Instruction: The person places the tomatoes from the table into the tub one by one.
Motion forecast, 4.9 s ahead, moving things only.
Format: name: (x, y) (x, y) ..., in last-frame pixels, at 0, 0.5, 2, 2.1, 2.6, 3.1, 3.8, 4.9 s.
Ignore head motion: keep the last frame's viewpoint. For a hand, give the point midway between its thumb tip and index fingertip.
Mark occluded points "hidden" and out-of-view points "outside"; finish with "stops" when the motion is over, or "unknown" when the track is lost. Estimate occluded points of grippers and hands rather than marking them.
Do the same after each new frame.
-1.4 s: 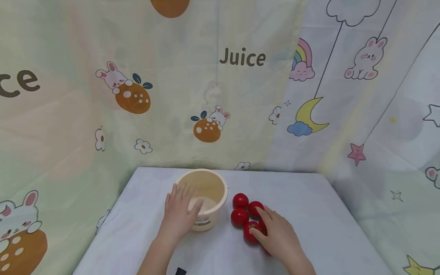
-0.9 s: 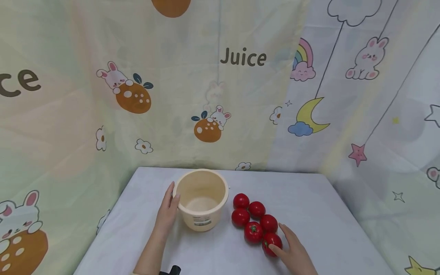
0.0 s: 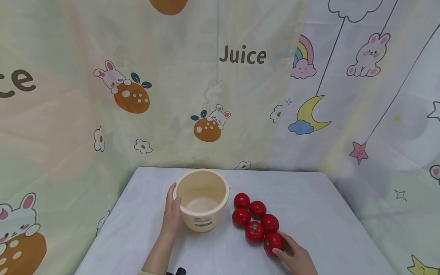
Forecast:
red tomato with green stem: (274, 244) (274, 243) (249, 191) (243, 186) (215, 178) (205, 187) (194, 198) (204, 208)
right hand: (275, 242) (277, 240) (253, 189) (247, 184) (218, 175) (205, 182) (193, 195) (210, 179)

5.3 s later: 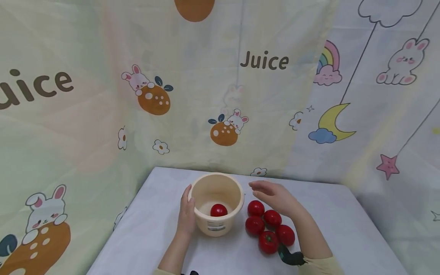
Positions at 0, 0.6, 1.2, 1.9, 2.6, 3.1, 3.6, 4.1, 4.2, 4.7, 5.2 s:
red tomato: (285, 235) (285, 235) (285, 235) (285, 235) (286, 235) (288, 231) (289, 223) (290, 215) (290, 213) (284, 198) (270, 189)
right hand: (252, 191) (290, 223) (289, 228) (287, 231) (288, 232) (290, 226) (292, 219) (294, 211) (294, 209) (290, 195) (275, 186)

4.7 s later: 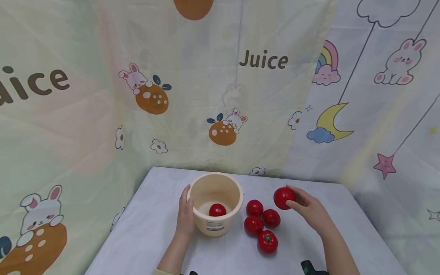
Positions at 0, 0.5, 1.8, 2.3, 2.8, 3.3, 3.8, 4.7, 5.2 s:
red tomato: (284, 198) (270, 188) (230, 186) (219, 189) (212, 194) (214, 214) stops
right hand: (289, 194) (274, 186) (229, 182) (218, 185) (210, 191) (208, 194) (209, 188) (238, 181) (261, 190)

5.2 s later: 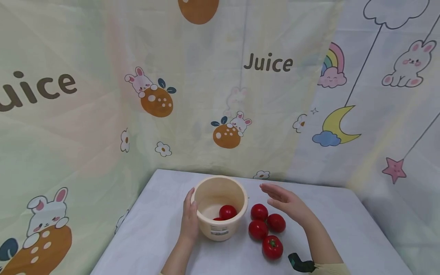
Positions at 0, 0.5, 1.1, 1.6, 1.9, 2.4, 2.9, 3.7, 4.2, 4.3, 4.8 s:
red tomato: (276, 223) (276, 223) (276, 223) (276, 223) (277, 223) (277, 222) (277, 220) (277, 199) (272, 186) (270, 184) (259, 179)
right hand: (266, 194) (282, 206) (282, 218) (282, 220) (281, 220) (281, 221) (282, 219) (284, 198) (278, 186) (276, 183) (265, 178)

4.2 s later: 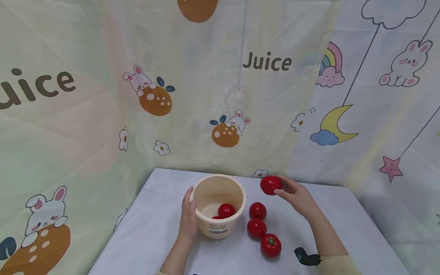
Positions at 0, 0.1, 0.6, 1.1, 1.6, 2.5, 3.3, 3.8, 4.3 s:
red tomato: (271, 185) (269, 183) (258, 177) (244, 182) (234, 189) (220, 194) (216, 200) (209, 210) (209, 210)
right hand: (277, 184) (275, 182) (264, 176) (248, 180) (237, 185) (221, 190) (216, 196) (216, 195) (224, 188)

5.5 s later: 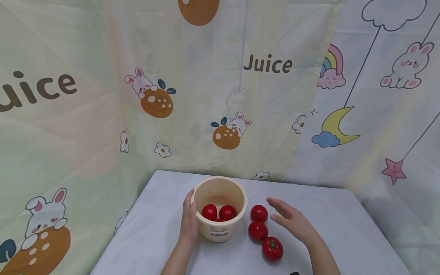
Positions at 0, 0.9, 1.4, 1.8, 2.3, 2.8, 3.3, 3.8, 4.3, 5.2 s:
red tomato with green stem: (272, 248) (272, 248) (273, 248) (273, 248) (275, 243) (276, 229) (277, 215) (274, 203) (262, 195) (236, 191)
right hand: (270, 208) (275, 242) (275, 247) (275, 247) (278, 242) (278, 227) (279, 212) (277, 202) (266, 195) (239, 188)

